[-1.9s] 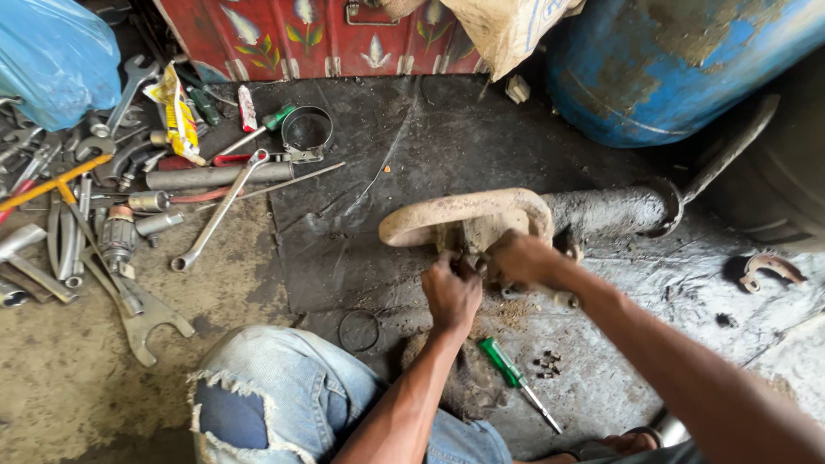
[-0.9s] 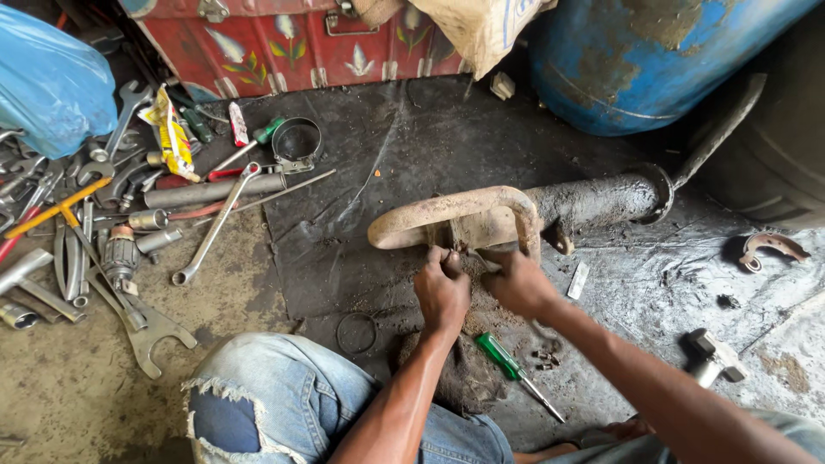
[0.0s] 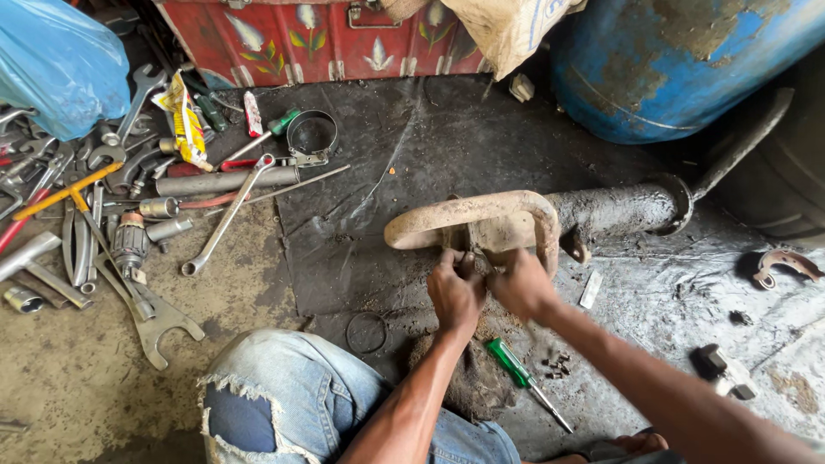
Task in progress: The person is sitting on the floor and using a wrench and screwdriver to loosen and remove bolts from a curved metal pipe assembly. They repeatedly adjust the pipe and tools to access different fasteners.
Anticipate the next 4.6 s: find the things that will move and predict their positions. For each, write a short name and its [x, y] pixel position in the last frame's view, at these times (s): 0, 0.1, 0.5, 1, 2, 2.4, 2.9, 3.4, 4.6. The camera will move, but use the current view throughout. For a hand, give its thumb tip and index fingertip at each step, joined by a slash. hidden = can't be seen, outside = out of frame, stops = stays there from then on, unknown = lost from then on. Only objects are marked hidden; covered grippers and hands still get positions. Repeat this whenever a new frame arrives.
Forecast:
silver metal wrench: [518, 284] [509, 300] [488, 313] [536, 274] [485, 312] [507, 311] [539, 248] [533, 247] [512, 302]
right hand: [500, 282]/[487, 262] [499, 292]/[491, 255] [469, 293]/[494, 268] [500, 259]/[484, 265] [474, 286]/[491, 263] [496, 289]/[498, 253] [495, 248]/[495, 257] [494, 246]/[490, 259] [501, 282]/[503, 249]

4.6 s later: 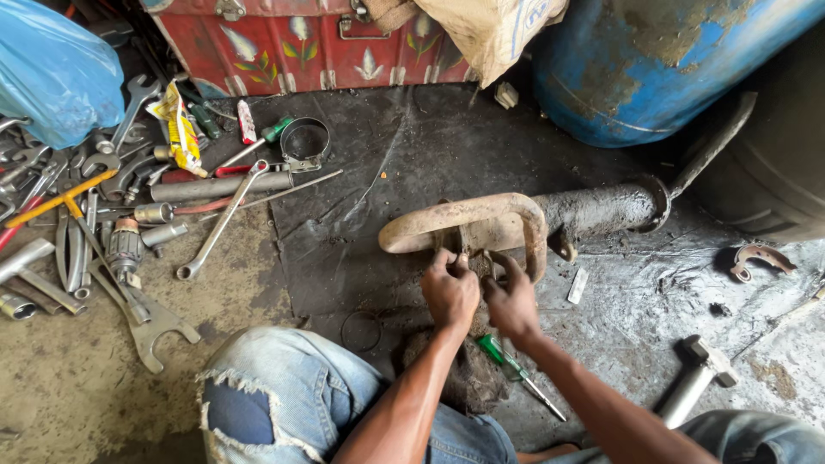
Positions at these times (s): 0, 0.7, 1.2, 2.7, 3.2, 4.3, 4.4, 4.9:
silver metal wrench: [504, 300] [529, 247] [508, 300] [522, 292] [490, 315] [534, 269] [531, 286] [491, 317]
right hand: [493, 281]/[495, 250] [485, 245]/[489, 252] [489, 283]/[486, 261] [488, 272]/[481, 263] [475, 291]/[492, 262] [492, 262]/[487, 268] [494, 273]/[487, 266] [482, 296]/[494, 263]

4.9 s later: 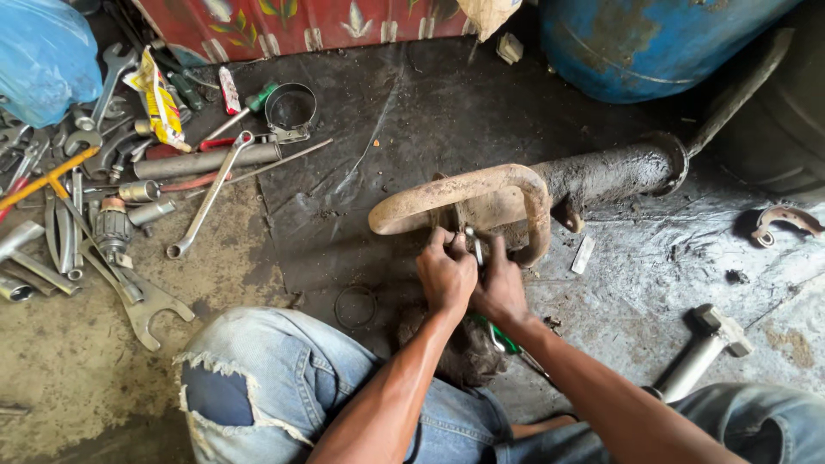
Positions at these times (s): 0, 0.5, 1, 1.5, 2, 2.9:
silver metal wrench: [486, 290] [533, 241] [518, 274] [509, 283] [536, 229] [489, 287]
left hand: [461, 235]/[457, 242] [460, 253]/[465, 247] [467, 253]/[469, 253] [466, 242]/[461, 242] [466, 251]/[465, 239] [467, 235]/[464, 244]
right hand: [476, 269]/[489, 234] [493, 225]/[478, 233] [486, 252]/[475, 229] [495, 257]/[495, 226] [490, 229]/[493, 234] [465, 271]/[489, 237]

